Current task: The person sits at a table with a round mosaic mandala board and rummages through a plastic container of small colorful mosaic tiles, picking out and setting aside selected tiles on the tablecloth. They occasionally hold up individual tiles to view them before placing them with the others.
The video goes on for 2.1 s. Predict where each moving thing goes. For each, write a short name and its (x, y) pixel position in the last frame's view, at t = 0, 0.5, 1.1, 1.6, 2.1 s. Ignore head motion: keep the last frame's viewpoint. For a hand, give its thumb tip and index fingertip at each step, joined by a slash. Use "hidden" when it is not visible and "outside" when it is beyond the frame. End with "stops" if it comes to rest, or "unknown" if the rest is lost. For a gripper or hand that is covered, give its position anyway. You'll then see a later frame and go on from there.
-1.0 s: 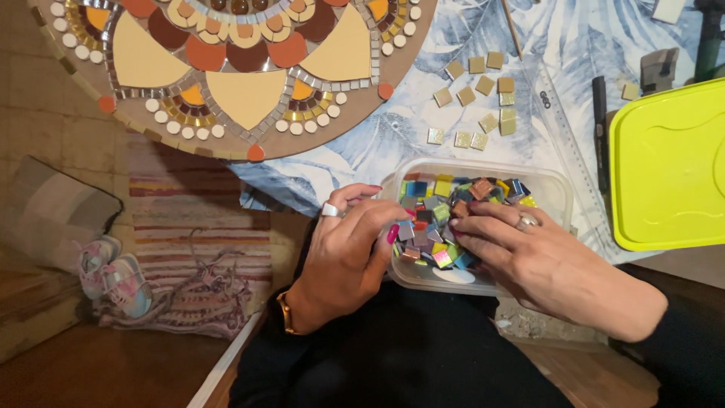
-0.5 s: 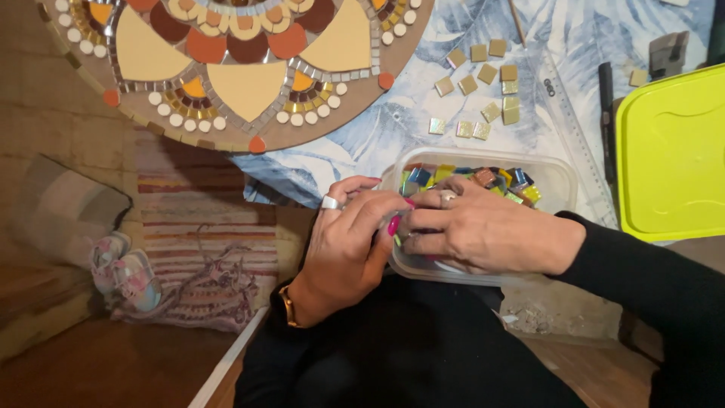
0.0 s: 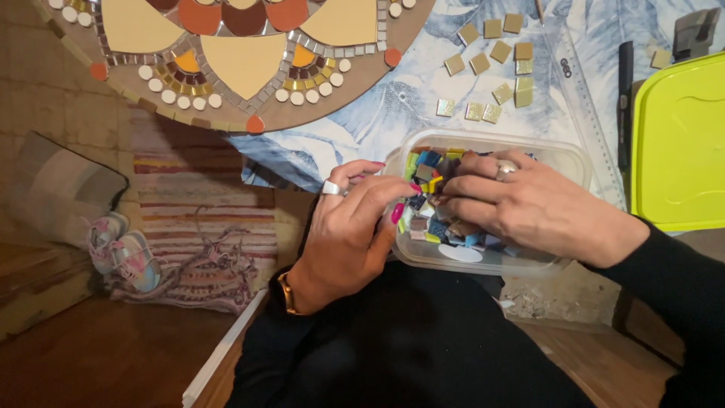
right hand: (466, 230)/(446, 203) (493, 214)/(473, 185) (447, 226)/(422, 205) (477, 224)/(464, 204) (474, 229)/(464, 207)

